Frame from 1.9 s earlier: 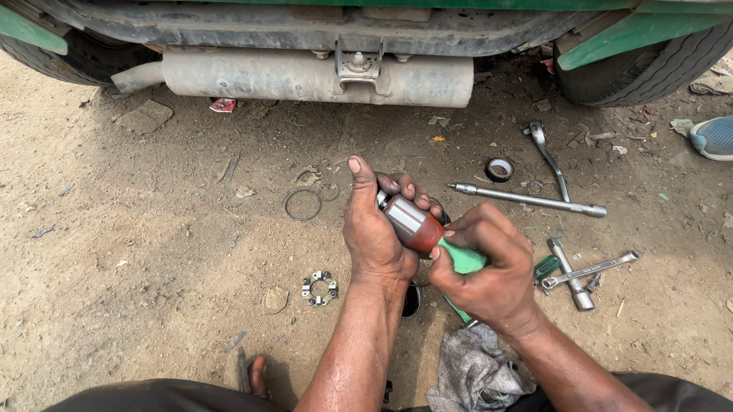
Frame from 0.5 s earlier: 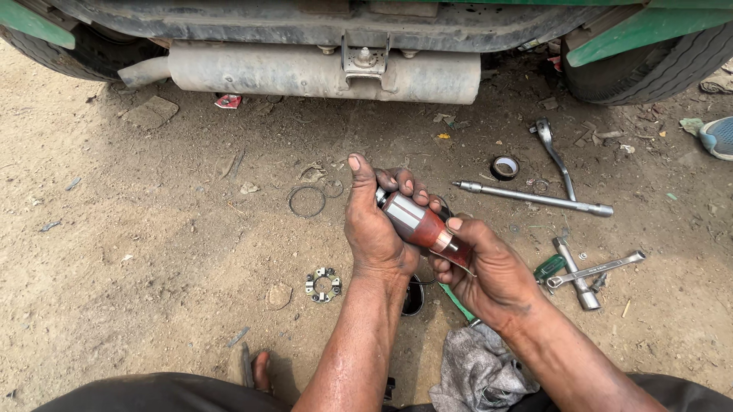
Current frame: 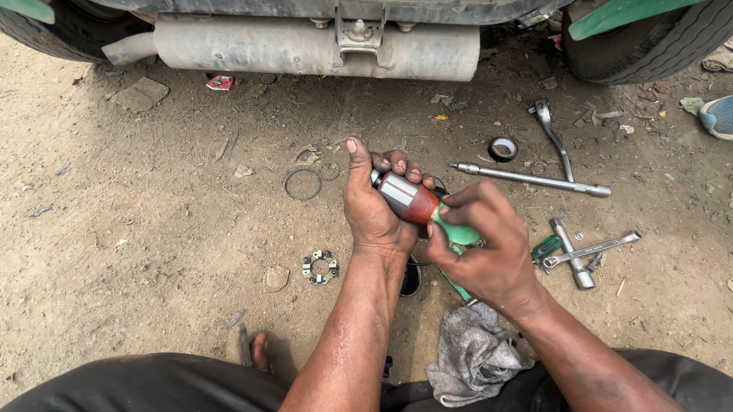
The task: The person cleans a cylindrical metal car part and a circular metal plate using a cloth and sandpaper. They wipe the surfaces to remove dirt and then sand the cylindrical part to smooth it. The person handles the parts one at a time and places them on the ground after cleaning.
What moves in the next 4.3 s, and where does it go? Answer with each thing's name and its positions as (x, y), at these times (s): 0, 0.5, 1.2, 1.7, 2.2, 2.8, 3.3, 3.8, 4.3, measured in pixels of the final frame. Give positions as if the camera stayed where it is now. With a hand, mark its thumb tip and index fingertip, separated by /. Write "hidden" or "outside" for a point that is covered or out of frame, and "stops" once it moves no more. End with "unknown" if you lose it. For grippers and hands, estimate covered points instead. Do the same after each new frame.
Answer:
left hand: (343, 146)/(379, 170) (341, 147)/(383, 171) (354, 143)/(394, 160) (342, 147)/(378, 168) (338, 146)/(376, 169) (336, 145)/(372, 164) stops
right hand: (438, 229)/(447, 225) (431, 231)/(443, 229) (455, 209)/(466, 215) (428, 226)/(437, 223) (439, 212)/(445, 217) (429, 224)/(439, 224) (423, 229)/(438, 226) (437, 203)/(442, 213) (444, 200)/(443, 208)

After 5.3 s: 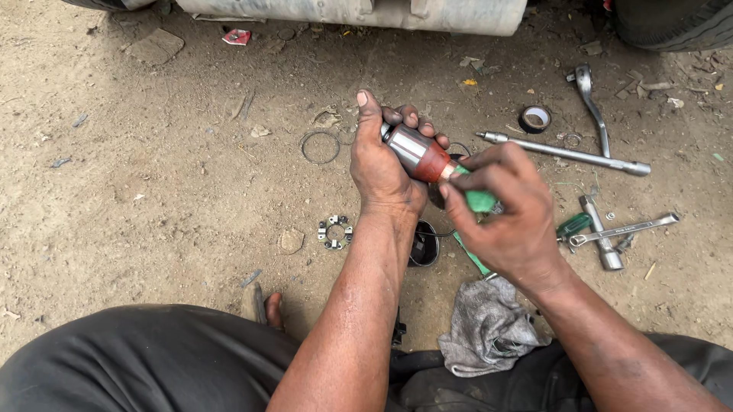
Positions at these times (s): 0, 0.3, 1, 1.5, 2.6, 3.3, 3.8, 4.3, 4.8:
cylindrical metal motor armature with red end: (418, 154) (423, 155) (430, 161) (426, 160) (422, 161) (444, 181) (451, 190) (462, 182) (459, 200)
small green-backed sandpaper piece with red grit: (475, 196) (469, 195) (470, 199) (461, 201) (461, 204) (480, 227) (474, 242) (476, 204) (467, 252)
left hand: (355, 96)/(390, 120) (362, 94)/(394, 122) (376, 94)/(403, 124) (372, 95)/(400, 125) (370, 94)/(398, 124) (419, 100)/(437, 140) (439, 112)/(449, 156) (448, 102)/(456, 137) (470, 118)/(470, 163)
right hand: (451, 191)/(459, 189) (471, 169)/(471, 176) (467, 167)/(455, 172) (455, 181)/(455, 179) (459, 174)/(455, 181) (462, 217)/(443, 206) (439, 232)/(440, 228) (455, 210)/(469, 197) (444, 241)/(455, 248)

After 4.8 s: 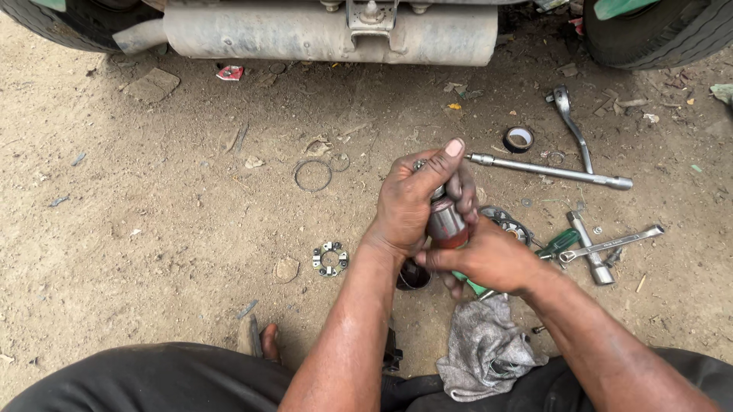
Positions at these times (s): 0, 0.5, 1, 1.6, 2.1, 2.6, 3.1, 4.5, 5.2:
cylindrical metal motor armature with red end: (447, 222) (444, 262) (454, 244) (456, 244) (449, 205) (478, 295) (404, 221) (419, 226) (427, 237)
small green-backed sandpaper piece with red grit: (458, 272) (467, 328) (480, 311) (479, 310) (476, 336) (473, 359) hidden hidden (457, 299)
left hand: (451, 145)/(454, 187) (467, 175)/(451, 223) (466, 172)/(453, 215) (469, 179)/(455, 215) (439, 143)/(448, 169) (531, 246)/(510, 266) (245, 84)/(241, 89) (399, 155)/(405, 189) (420, 169)/(425, 196)
right hand: (435, 262)/(446, 268) (439, 317)/(449, 328) (442, 293)/(455, 306) (441, 307)/(452, 321) (451, 229)/(459, 227) (455, 332)/(443, 334) (385, 262)/(400, 256) (420, 260)/(430, 258) (418, 279)/(434, 282)

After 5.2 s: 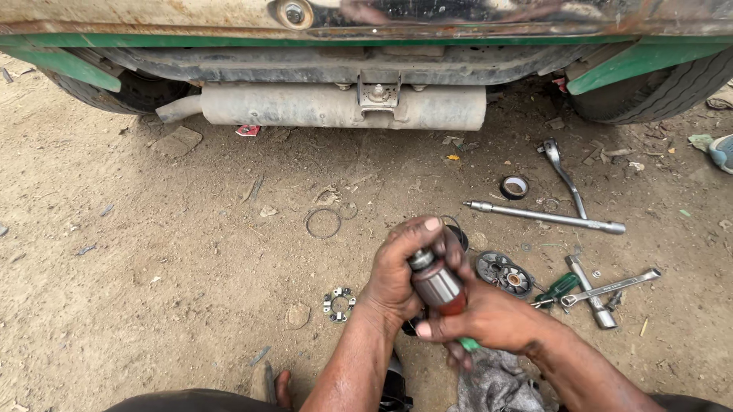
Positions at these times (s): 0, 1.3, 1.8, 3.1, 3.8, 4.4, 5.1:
cylindrical metal motor armature with red end: (436, 283) (433, 297) (435, 290) (409, 253) (401, 242) (400, 244) (404, 251)
small green-backed sandpaper piece with red grit: (467, 342) (471, 359) (463, 348) (471, 282) (448, 280) (449, 286) (452, 287)
left hand: (428, 220)/(433, 245) (410, 221)/(436, 257) (426, 216)/(441, 238) (377, 195)/(392, 217) (364, 192)/(380, 210) (361, 194)/(380, 214) (351, 192)/(379, 216)
right hand: (430, 323)/(444, 325) (421, 347)/(434, 353) (421, 331)/(432, 337) (461, 296)/(477, 268) (427, 279)/(434, 255) (430, 282)/(437, 268) (444, 264)/(445, 262)

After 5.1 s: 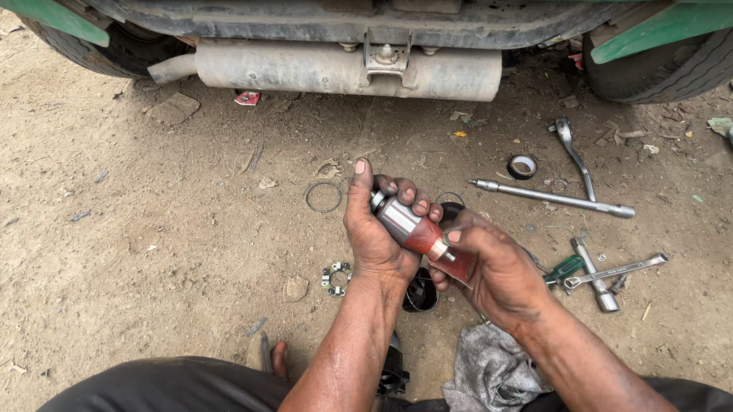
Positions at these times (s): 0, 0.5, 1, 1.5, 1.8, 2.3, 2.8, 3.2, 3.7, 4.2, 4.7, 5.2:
cylindrical metal motor armature with red end: (409, 227) (402, 221) (407, 225) (407, 226) (406, 223) (405, 224) (412, 220) (397, 208) (354, 234) (385, 201) (399, 223) (393, 223)
small green-backed sandpaper piece with red grit: (457, 264) (462, 250) (453, 269) (455, 269) (457, 266) (454, 265) (455, 255) (447, 241) (401, 276) (435, 235) (442, 268) (441, 264)
left hand: (356, 165)/(384, 191) (347, 163)/(384, 190) (349, 163)/(388, 190) (344, 163)/(385, 191) (341, 164)/(385, 189) (340, 166)/(386, 192) (363, 154)/(393, 181) (339, 157)/(374, 178) (297, 181)/(340, 199) (325, 159)/(366, 175) (337, 167)/(380, 191) (330, 166)/(376, 192)
right hand: (449, 241)/(450, 239) (444, 252)/(453, 250) (435, 263)/(447, 257) (431, 259)/(444, 253) (432, 256)/(442, 249) (426, 264)/(444, 249) (429, 246)/(445, 237) (423, 239)/(434, 230) (382, 266)/(394, 252) (422, 217)/(426, 213) (434, 243)/(439, 233) (427, 257)/(438, 248)

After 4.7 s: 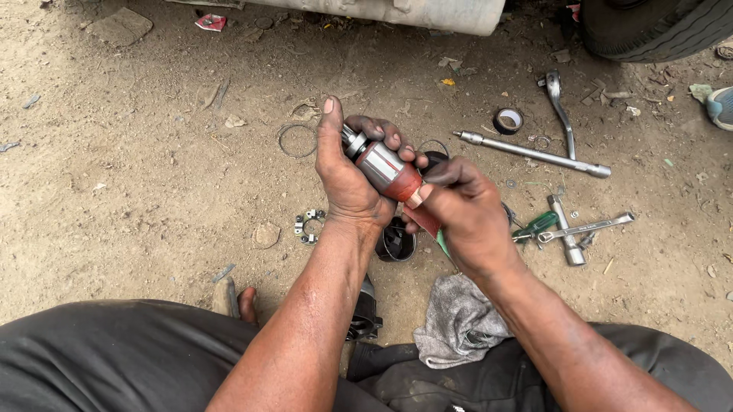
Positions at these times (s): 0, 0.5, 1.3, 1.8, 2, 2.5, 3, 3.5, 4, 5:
small green-backed sandpaper piece with red grit: (428, 221) (429, 216) (422, 211) (428, 209) (428, 213) (429, 208) (438, 206) (446, 203) (440, 205) (434, 204)
left hand: (322, 104)/(368, 135) (314, 103)/(364, 136) (334, 101)/(366, 135) (322, 99)/(363, 132) (323, 95)/(369, 132) (340, 96)/(373, 131) (326, 98)/(368, 130) (352, 96)/(383, 127) (335, 95)/(373, 129) (338, 93)/(372, 128)
right hand: (423, 194)/(428, 184) (415, 208)/(427, 199) (418, 192)/(426, 182) (409, 202)/(425, 193) (422, 183)/(423, 179) (420, 187)/(421, 181) (416, 198)/(431, 185) (421, 200)/(437, 186) (416, 198)/(434, 184) (426, 184)/(425, 179)

